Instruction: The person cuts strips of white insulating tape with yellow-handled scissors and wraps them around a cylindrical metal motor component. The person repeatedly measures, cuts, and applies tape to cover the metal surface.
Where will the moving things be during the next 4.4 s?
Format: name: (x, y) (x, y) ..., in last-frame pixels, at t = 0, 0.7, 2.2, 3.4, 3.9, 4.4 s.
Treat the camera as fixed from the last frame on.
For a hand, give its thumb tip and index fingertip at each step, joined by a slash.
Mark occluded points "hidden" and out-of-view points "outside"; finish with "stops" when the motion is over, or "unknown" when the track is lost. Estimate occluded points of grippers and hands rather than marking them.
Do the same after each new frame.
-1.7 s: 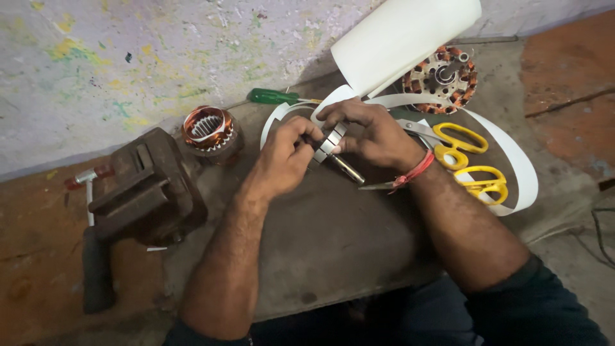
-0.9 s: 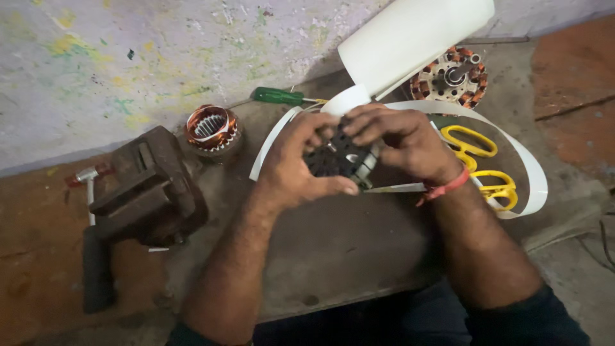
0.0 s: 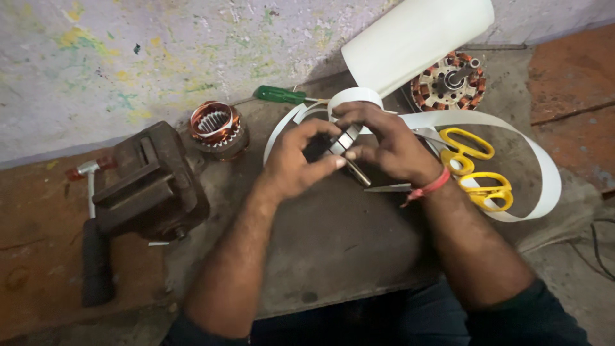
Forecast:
left hand: (341, 163)/(339, 134) (337, 162)/(337, 134) (338, 160)/(338, 130) (339, 156)/(337, 128) (340, 156)/(338, 131) (303, 119)/(299, 99)
right hand: (350, 158)/(342, 126) (344, 143)/(339, 111) (353, 146)/(343, 118) (357, 148)/(344, 115) (352, 144)/(349, 114) (380, 118)/(378, 92)

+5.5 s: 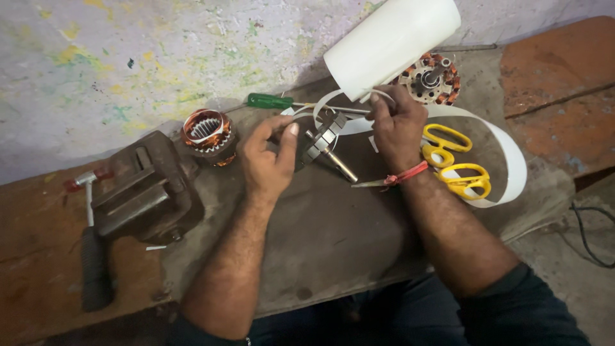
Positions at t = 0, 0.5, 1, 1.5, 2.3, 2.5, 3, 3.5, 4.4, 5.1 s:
long white insulating strip: (485, 123) (475, 137) (409, 151) (420, 157) (404, 158) (407, 159) (363, 195) (353, 179) (340, 161) (339, 160)
yellow-handled scissors: (432, 143) (432, 143) (432, 143) (432, 143) (429, 137) (433, 135) (442, 195) (376, 166) (364, 165) (363, 164)
yellow-handled scissors: (440, 181) (440, 181) (431, 180) (429, 196) (420, 202) stops
left hand: (292, 127)/(290, 118) (346, 98)/(342, 95) (319, 72)/(324, 65) (315, 92)/(314, 87) (318, 101)/(319, 95) (316, 101)/(319, 91) (303, 90)/(300, 80) (307, 85)/(305, 76) (317, 83)/(312, 72) (314, 85)/(311, 74)
right hand: (375, 95)/(374, 91) (348, 105)/(342, 86) (443, 188)/(436, 169) (447, 192)/(444, 177) (434, 152)/(433, 136) (436, 150)/(441, 133) (445, 219)/(430, 163) (384, 189)/(365, 156) (372, 185)/(357, 138) (371, 191)/(357, 139)

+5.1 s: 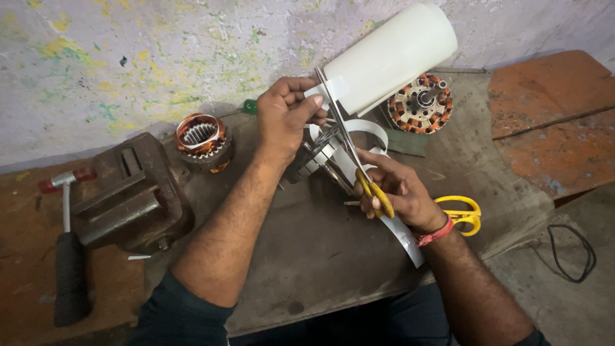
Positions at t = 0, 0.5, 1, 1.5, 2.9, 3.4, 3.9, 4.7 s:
slotted metal motor core with shaft: (318, 157) (318, 157) (318, 157) (318, 157) (318, 157) (307, 158) (290, 132) (279, 121)
long white insulating strip: (350, 171) (350, 170) (370, 142) stops
yellow-handled scissors: (362, 176) (364, 176) (409, 175) stops
small white piece of insulating tape: hidden (316, 96) (319, 99) (336, 119) (318, 104) (308, 93) (304, 92) (320, 173)
left hand: (318, 97)/(315, 87) (318, 98)/(315, 88) (310, 101)/(315, 87) (329, 117)/(333, 107) (311, 102)/(309, 94) (299, 91)/(295, 85) (296, 90)/(292, 81) (313, 162)/(312, 163)
right hand: (370, 202)/(356, 151) (371, 198)/(357, 153) (417, 197)/(410, 175) (409, 184)/(413, 182) (325, 192)/(337, 165) (318, 171)/(311, 150) (300, 137)/(289, 118) (322, 141)/(322, 132)

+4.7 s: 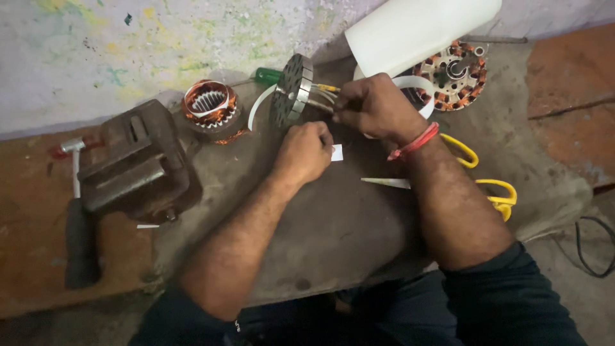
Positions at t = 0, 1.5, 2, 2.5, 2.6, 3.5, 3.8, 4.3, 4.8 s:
small white piece of insulating tape: (335, 153) (334, 161) (336, 162) (335, 165) (335, 166) (334, 168) (337, 166) (336, 166) (331, 154)
left hand: (328, 141)/(327, 141) (326, 154)/(327, 155) (327, 156)/(328, 155) (324, 161)/(328, 158) (324, 160)/(328, 159) (325, 161)/(325, 159) (330, 163)/(328, 155) (327, 161)/(324, 157) (325, 149)/(323, 142)
right hand: (340, 118)/(341, 108) (343, 156)/(343, 156) (346, 158)/(346, 158) (351, 166)/(346, 162) (354, 169)/(346, 163) (352, 169)/(342, 160) (341, 168)/(344, 155) (337, 160)/(341, 149) (337, 154)/(338, 143)

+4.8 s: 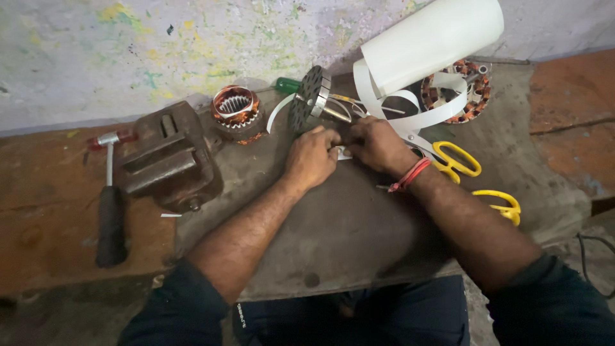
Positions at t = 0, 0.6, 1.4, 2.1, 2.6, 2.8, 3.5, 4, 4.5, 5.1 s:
left hand: (337, 148)/(336, 141) (337, 147)/(339, 146) (329, 153)/(339, 150) (347, 157)/(339, 156) (348, 149)/(340, 145) (343, 146)/(337, 147) (338, 155)/(336, 150) stops
right hand: (348, 153)/(349, 143) (347, 154)/(351, 146) (366, 155)/(355, 149) (403, 191)/(392, 166) (369, 167)/(366, 159) (371, 162)/(372, 152) (354, 155)/(358, 148) (354, 145)/(360, 139) (351, 150)/(349, 139) (350, 142)/(357, 135)

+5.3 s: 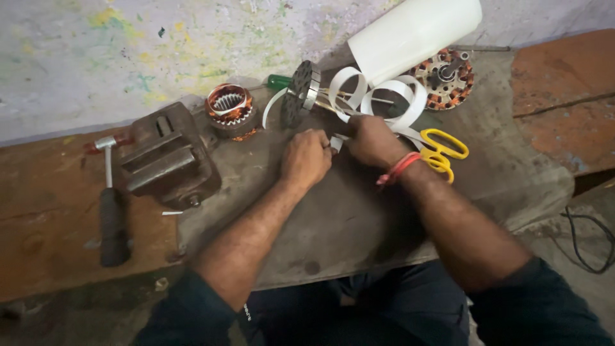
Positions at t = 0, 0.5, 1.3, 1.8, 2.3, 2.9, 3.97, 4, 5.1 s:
left hand: (334, 146)/(327, 146) (317, 155)/(323, 135) (316, 160)/(325, 130) (317, 156)/(328, 128) (318, 160)/(325, 145) (322, 162)/(328, 149) (322, 160)/(328, 149) (322, 160)/(327, 149) (330, 147)/(326, 133)
right hand: (349, 140)/(350, 133) (348, 152)/(338, 143) (347, 158)/(335, 147) (348, 163)/(340, 155) (347, 140)/(342, 136) (344, 140)/(345, 136) (343, 138)/(346, 133) (343, 138)/(346, 132) (352, 130)/(355, 128)

